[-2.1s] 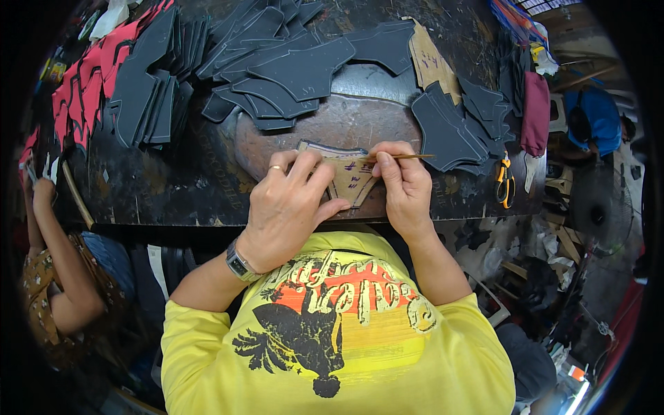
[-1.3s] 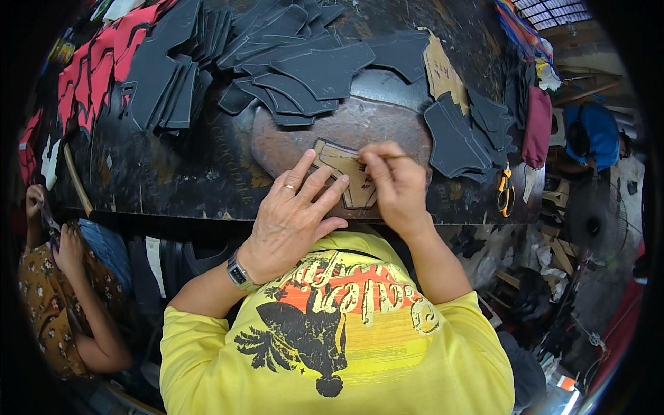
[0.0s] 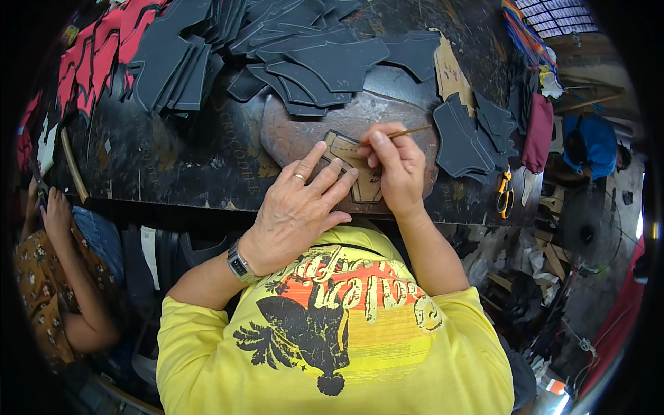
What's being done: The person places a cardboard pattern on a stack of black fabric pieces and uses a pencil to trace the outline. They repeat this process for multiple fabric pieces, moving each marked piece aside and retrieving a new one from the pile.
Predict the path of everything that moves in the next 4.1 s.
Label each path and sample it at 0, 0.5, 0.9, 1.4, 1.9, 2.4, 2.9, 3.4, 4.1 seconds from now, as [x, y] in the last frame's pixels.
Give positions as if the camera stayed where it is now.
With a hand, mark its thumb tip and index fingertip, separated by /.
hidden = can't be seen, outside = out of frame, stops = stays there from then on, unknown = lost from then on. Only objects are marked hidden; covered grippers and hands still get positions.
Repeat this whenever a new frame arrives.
brown cardboard pattern: [358, 166] [341, 150] [358, 164] [355, 162] [355, 162] [364, 169] [463, 138] [375, 166] [463, 139]
thin pencil: [396, 135] [363, 148] [395, 161] [375, 179] [378, 183] [407, 171] [496, 169] [405, 171] [495, 172]
black fabric piece: [348, 137] [340, 136] [359, 144] [370, 147] [374, 149] [388, 153] [464, 147] stops
black fabric piece: [410, 52] [410, 52] [410, 52] [410, 52] [410, 52] [410, 52] [410, 52] [414, 50] [366, 167]
left hand: [342, 219]/[353, 173] [337, 217]/[351, 172] [334, 221]/[352, 176] [329, 221]/[349, 181] [329, 214]/[347, 181] [332, 217]/[346, 179] [377, 144]/[383, 128] [400, 64]/[397, 53] [329, 180]/[348, 172]
right hand: [373, 134]/[360, 139] [348, 152]/[347, 154] [376, 162]/[365, 165] [360, 179]/[358, 177] [361, 199]/[358, 192] [382, 176]/[397, 168] [478, 154]/[480, 150] [394, 173]/[397, 172] [482, 165]/[482, 162]

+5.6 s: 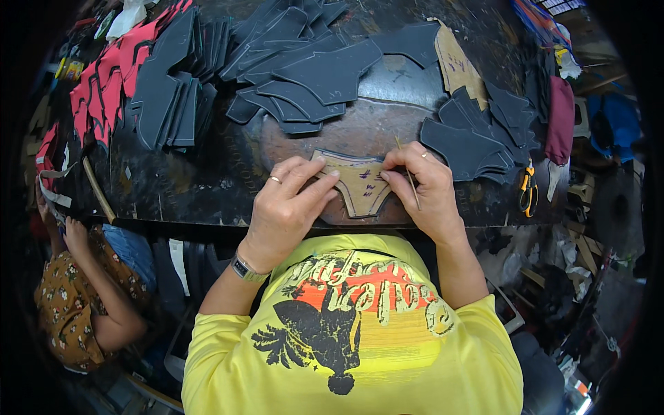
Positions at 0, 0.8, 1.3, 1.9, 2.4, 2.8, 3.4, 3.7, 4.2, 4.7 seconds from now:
brown cardboard pattern: [360, 184] [366, 179] [365, 179] [366, 179] [366, 174] [384, 173] [358, 167] [357, 167] [390, 168] [383, 178]
thin pencil: [409, 174] [433, 177] [429, 177] [424, 174] [419, 177] [458, 176] [409, 162] [409, 165] [448, 172] [442, 167]
black fabric piece: [358, 159] [370, 154] [369, 154] [369, 153] [368, 153] [385, 156] [359, 152] [359, 153] [394, 158] [390, 157]
left hand: [325, 193]/[331, 172] [344, 211]/[337, 169] [344, 211]/[336, 169] [348, 210]/[346, 173] [342, 215]/[382, 185] [352, 206]/[385, 171] [355, 209]/[382, 173] [356, 210]/[384, 173] [358, 203]/[401, 172] [347, 195]/[375, 166]
right hand: [385, 173]/[389, 164] [412, 170]/[412, 162] [410, 170]/[410, 163] [408, 168]/[406, 160] [410, 168]/[405, 159] [431, 162]/[427, 143] [393, 161]/[392, 152] [392, 162]/[388, 155] [434, 171]/[431, 165] [423, 170]/[418, 162]

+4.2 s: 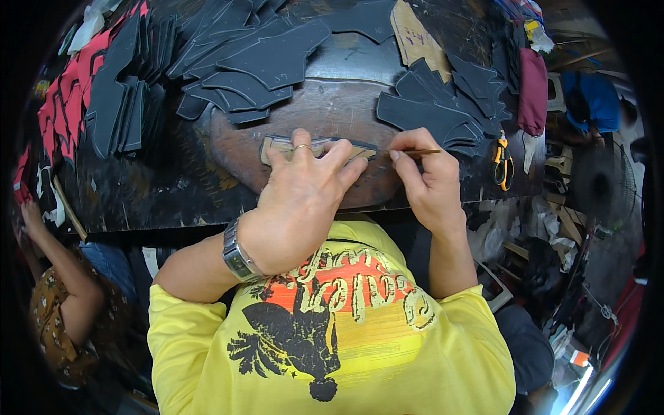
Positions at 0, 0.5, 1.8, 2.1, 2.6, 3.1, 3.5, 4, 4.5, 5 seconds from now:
brown cardboard pattern: [348, 154] [340, 165] [341, 165] [341, 165] [342, 163] [343, 158] [344, 158] [346, 158] [328, 166] [325, 165]
thin pencil: [411, 153] [404, 148] [405, 147] [397, 152] [406, 158] [370, 185] [383, 175] [376, 152] [370, 130] [378, 123]
black fabric piece: [351, 143] [345, 142] [346, 142] [345, 141] [344, 141] [346, 141] [345, 141] [346, 141] [315, 140] [313, 138]
left hand: [317, 194]/[360, 157] [303, 187]/[330, 153] [307, 183]/[327, 151] [307, 183]/[327, 151] [308, 182]/[325, 154] [311, 188]/[329, 153] [311, 187]/[330, 153] [311, 184]/[328, 155] [308, 197]/[315, 170] [307, 231]/[312, 174]
right hand: [396, 153]/[392, 147] [384, 153]/[378, 144] [382, 150]/[382, 143] [379, 154]/[374, 146] [379, 157]/[374, 149] [354, 180]/[349, 175] [353, 187]/[351, 178] [342, 203]/[335, 197] [343, 138]/[341, 132] [350, 129]/[345, 125]

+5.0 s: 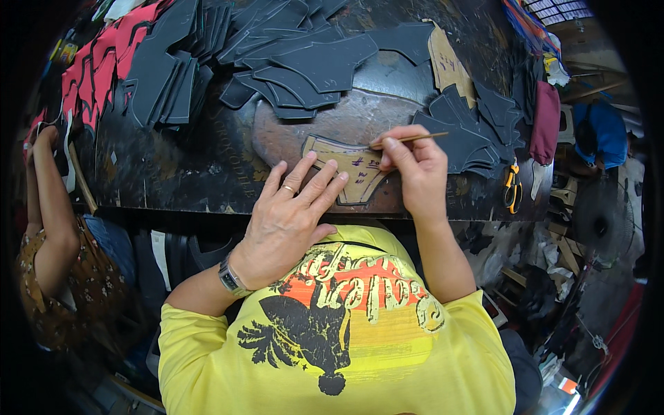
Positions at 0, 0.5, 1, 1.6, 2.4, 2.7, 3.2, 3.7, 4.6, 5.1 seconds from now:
brown cardboard pattern: [356, 171] [356, 171] [323, 160] [328, 161] [348, 170] [337, 163] [323, 152] [330, 154] [344, 163] [345, 163]
thin pencil: [410, 138] [391, 137] [347, 148] [355, 135] [370, 137] [364, 140] [347, 152] [361, 156] [369, 178] [383, 175]
black fabric piece: [348, 144] [335, 142] [315, 138] [316, 139] [321, 137] [321, 138] [317, 139] [326, 139] [347, 145] [352, 145]
left hand: [330, 232]/[344, 178] [329, 229]/[345, 178] [328, 228]/[343, 181] [330, 227]/[343, 180] [329, 224]/[345, 176] [318, 219]/[331, 173] stops
right hand: [384, 140]/[380, 136] [357, 149]/[354, 144] [331, 150]/[323, 143] [331, 142]/[325, 136] [352, 141]/[340, 137] [340, 145]/[333, 140] [330, 153]/[327, 147] [341, 158]/[340, 156] [354, 181]/[350, 176] [373, 182]/[364, 181]

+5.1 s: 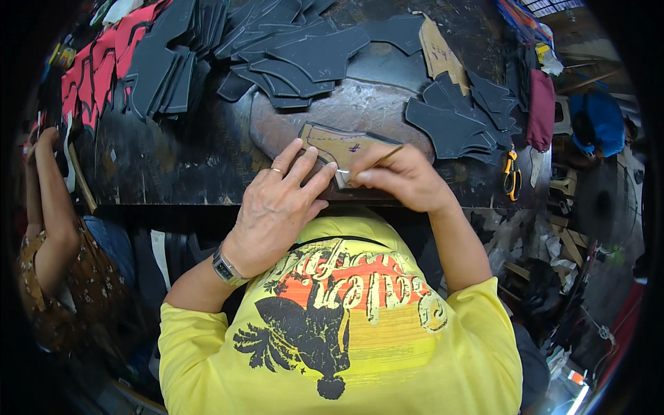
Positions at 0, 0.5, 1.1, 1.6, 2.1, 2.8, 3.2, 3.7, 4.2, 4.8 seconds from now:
brown cardboard pattern: [342, 153] [346, 157] [448, 120] [375, 146] [435, 127] [330, 151] [333, 153] stops
thin pencil: [380, 160] [385, 154] [494, 138] [412, 142] [476, 145] [370, 150] [372, 145] [373, 137] [393, 141] [393, 141]
black fabric piece: [348, 132] [349, 132] [438, 136] [463, 130] stops
black fabric piece: [395, 32] [395, 32] [395, 32] [393, 28] [393, 99] [315, 127] [322, 127] [322, 128] [338, 129] [337, 129]
left hand: [318, 205]/[330, 166] [316, 205]/[328, 166] [345, 138]/[347, 112] [372, 36]/[366, 16] [358, 85]/[353, 68] [288, 161]/[284, 127] [282, 155]/[289, 133] [292, 160]/[296, 143] [285, 158]/[293, 142] [284, 159]/[292, 142]
right hand: [370, 167]/[361, 167] [364, 158]/[376, 147] [474, 132]/[476, 128] [404, 142]/[402, 137] [456, 130]/[460, 126] [356, 139]/[353, 130] [362, 140]/[359, 129] [358, 143]/[356, 131] [377, 144]/[376, 135] [375, 144]/[374, 135]

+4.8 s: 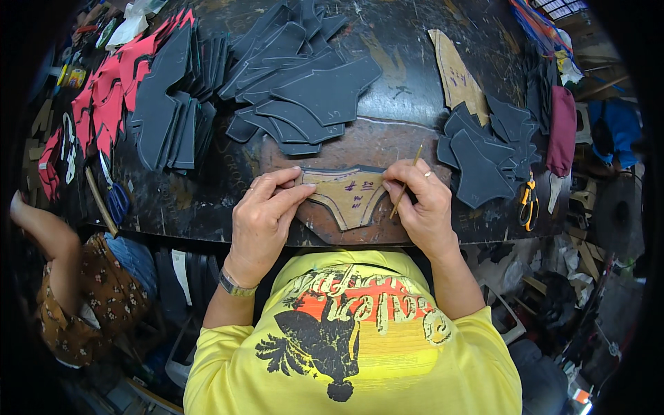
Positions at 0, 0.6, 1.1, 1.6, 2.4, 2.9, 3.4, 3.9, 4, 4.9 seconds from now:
brown cardboard pattern: [350, 196] [353, 194] [355, 197] [359, 194] [351, 197] [356, 194] stops
thin pencil: [407, 181] [407, 177] [407, 179] [403, 179] [397, 179] [398, 177] [436, 179] [429, 174] [424, 177] [406, 202]
black fabric piece: [350, 169] [355, 170] [359, 168] [363, 169] [339, 173] [344, 170] [364, 169] [361, 169] stops
left hand: [298, 199]/[305, 183] [337, 227]/[330, 185] [338, 227]/[355, 183] [339, 223]/[356, 182] [340, 225]/[357, 183] [341, 224]/[356, 182] stops
right hand: [389, 182]/[388, 174] [390, 180]/[389, 171] [393, 177]/[391, 170] [419, 160]/[411, 138] [379, 172]/[375, 167] [380, 175]/[380, 172] [415, 179]/[411, 172] [411, 173]/[407, 168] [403, 180]/[399, 174] [382, 212]/[377, 208]

